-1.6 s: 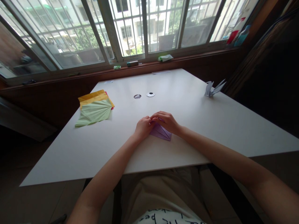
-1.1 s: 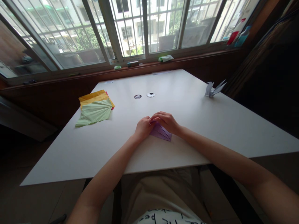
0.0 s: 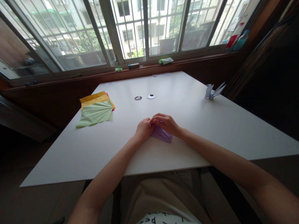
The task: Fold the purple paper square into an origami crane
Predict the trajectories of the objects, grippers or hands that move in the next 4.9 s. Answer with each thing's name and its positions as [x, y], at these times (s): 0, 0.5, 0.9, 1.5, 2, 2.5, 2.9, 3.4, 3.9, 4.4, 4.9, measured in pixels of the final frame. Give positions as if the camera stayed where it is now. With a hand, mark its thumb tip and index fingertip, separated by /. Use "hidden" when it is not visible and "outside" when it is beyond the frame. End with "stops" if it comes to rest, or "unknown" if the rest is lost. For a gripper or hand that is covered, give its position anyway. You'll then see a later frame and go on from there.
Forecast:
purple origami paper: [160, 133] [160, 133] [160, 133] [160, 133] [160, 132] [159, 133] [156, 131] [155, 129] [156, 128] stops
left hand: [154, 123]/[154, 123] [154, 123]/[154, 124] [154, 123]/[154, 124] [154, 123]/[154, 124] [154, 124]/[155, 125] [153, 124]/[154, 123] [151, 124]/[151, 124] [149, 123]/[150, 121] [150, 123]/[152, 123] [160, 128]/[154, 123] [157, 128]/[156, 122]
right hand: [154, 121]/[151, 123] [156, 120]/[151, 123] [155, 120]/[151, 123] [155, 121]/[151, 123] [156, 119]/[154, 121] [154, 120]/[154, 121] [154, 122]/[156, 123] [156, 123]/[156, 117] [159, 120]/[158, 111] [158, 120]/[155, 120] [158, 120]/[156, 120]

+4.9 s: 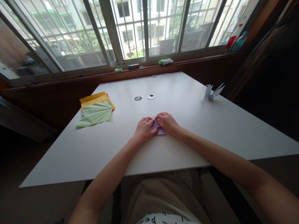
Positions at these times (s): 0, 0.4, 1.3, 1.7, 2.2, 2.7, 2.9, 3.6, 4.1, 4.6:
purple origami paper: [156, 127] [155, 126] [155, 125] [154, 125] [155, 125] [155, 127] [155, 127] [152, 125] stops
left hand: [157, 128]/[156, 122] [152, 126]/[156, 121] [151, 123]/[156, 119] [151, 123]/[155, 119] [151, 124]/[155, 119] [153, 127]/[156, 121] [153, 125]/[156, 121] [149, 124]/[155, 119] [152, 125]/[156, 119] [153, 125]/[154, 118]

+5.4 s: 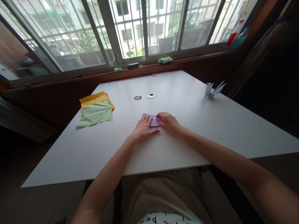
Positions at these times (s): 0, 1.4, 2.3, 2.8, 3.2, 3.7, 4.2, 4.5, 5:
purple origami paper: [153, 121] [150, 119] [152, 116] stops
left hand: [159, 131]/[152, 118] [145, 118]/[142, 113] [155, 125]/[155, 120] [150, 120]/[153, 119] [151, 119]/[155, 117] [153, 121]/[157, 121] stops
right hand: [161, 120]/[157, 119] [161, 111]/[162, 101] [155, 119]/[155, 117] [154, 122]/[154, 118] [157, 118]/[153, 118] stops

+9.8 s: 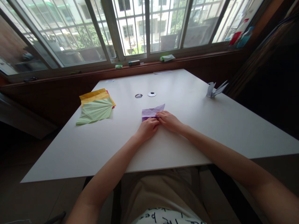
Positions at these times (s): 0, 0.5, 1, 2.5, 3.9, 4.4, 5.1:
left hand: [157, 125]/[161, 125] [156, 124]/[160, 122] [154, 120]/[159, 116] [156, 119]/[154, 120] [157, 121]/[154, 121] stops
right hand: [158, 118]/[155, 117] [159, 117]/[155, 117] [160, 116]/[155, 116] [166, 116]/[158, 115] [161, 116]/[158, 116] stops

